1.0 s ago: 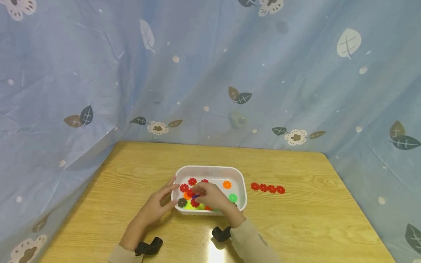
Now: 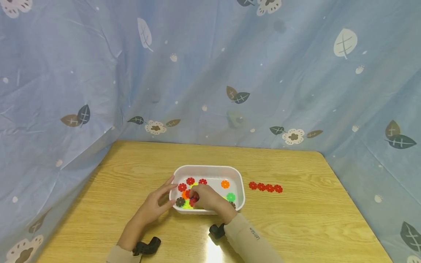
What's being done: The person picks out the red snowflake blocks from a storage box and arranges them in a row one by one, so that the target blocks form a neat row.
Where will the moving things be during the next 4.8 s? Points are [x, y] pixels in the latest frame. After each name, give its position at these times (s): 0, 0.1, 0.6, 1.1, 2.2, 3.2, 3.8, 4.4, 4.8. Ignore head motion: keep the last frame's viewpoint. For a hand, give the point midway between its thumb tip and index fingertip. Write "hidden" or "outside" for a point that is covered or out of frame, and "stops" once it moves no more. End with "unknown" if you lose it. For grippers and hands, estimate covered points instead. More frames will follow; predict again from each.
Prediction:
red snowflake block: [193, 202] [193, 201] [194, 202] [192, 199] [206, 185] [263, 181] [286, 187] stops
right hand: [193, 204] [194, 205] [194, 205] [192, 202] [208, 186] [266, 182] [290, 186] stops

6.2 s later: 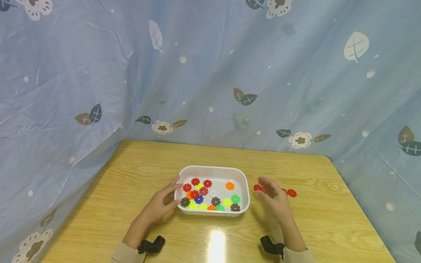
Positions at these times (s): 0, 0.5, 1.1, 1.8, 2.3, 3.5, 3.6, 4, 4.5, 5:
red snowflake block: [203, 191] [203, 191] [203, 191] [203, 191] [203, 191] [204, 191] [204, 191] [204, 189] [204, 184] [217, 182]
right hand: [260, 185] [226, 184] [204, 177] [205, 185] [203, 189] [204, 193] [205, 192] [204, 189] [204, 185] [217, 183]

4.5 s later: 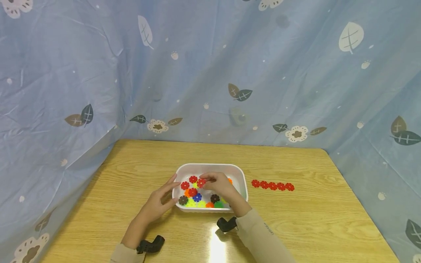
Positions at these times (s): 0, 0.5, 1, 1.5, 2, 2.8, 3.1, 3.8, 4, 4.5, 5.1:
red snowflake block: [201, 183] [215, 180] [235, 179] [257, 183] [259, 190] [258, 193] stops
right hand: [202, 183] [215, 180] [236, 180] [259, 184] [261, 190] [262, 194] [263, 192] [251, 185] [241, 185] [219, 175] [205, 170]

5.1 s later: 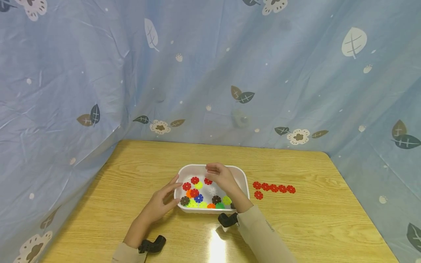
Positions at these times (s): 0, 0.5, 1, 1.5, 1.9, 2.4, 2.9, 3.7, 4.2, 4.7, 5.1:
red snowflake block: [208, 181] [208, 181] [208, 181] [208, 181] [207, 183] [206, 182] [205, 178] [215, 176] [229, 177] [254, 180] [265, 187]
right hand: [207, 170] [208, 173] [208, 179] [207, 182] [205, 185] [205, 185] [206, 179] [217, 176] [231, 178] [256, 181] [269, 187]

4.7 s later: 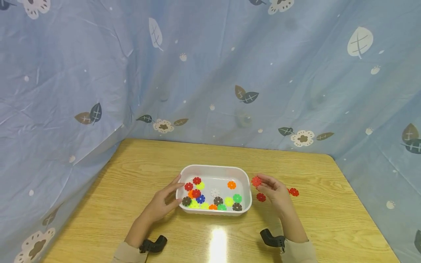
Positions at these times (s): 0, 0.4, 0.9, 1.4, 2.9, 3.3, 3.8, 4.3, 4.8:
red snowflake block: [257, 181] [268, 189] [272, 194] [270, 197] hidden hidden [270, 198] stops
right hand: [258, 182] [271, 189] [276, 195] [275, 197] [269, 191] [251, 188] [219, 184] [197, 182] [195, 188]

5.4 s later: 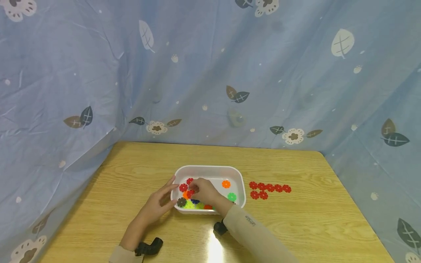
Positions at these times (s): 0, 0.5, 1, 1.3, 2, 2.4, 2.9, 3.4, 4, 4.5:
red snowflake block: [191, 194] [191, 193] [191, 192] [192, 191] [192, 185] [206, 180] [239, 179] [268, 188] [273, 195] [272, 195]
right hand: [190, 195] [190, 196] [190, 193] [191, 192] [192, 185] [208, 180] [242, 180] [272, 186] [277, 194] [277, 196]

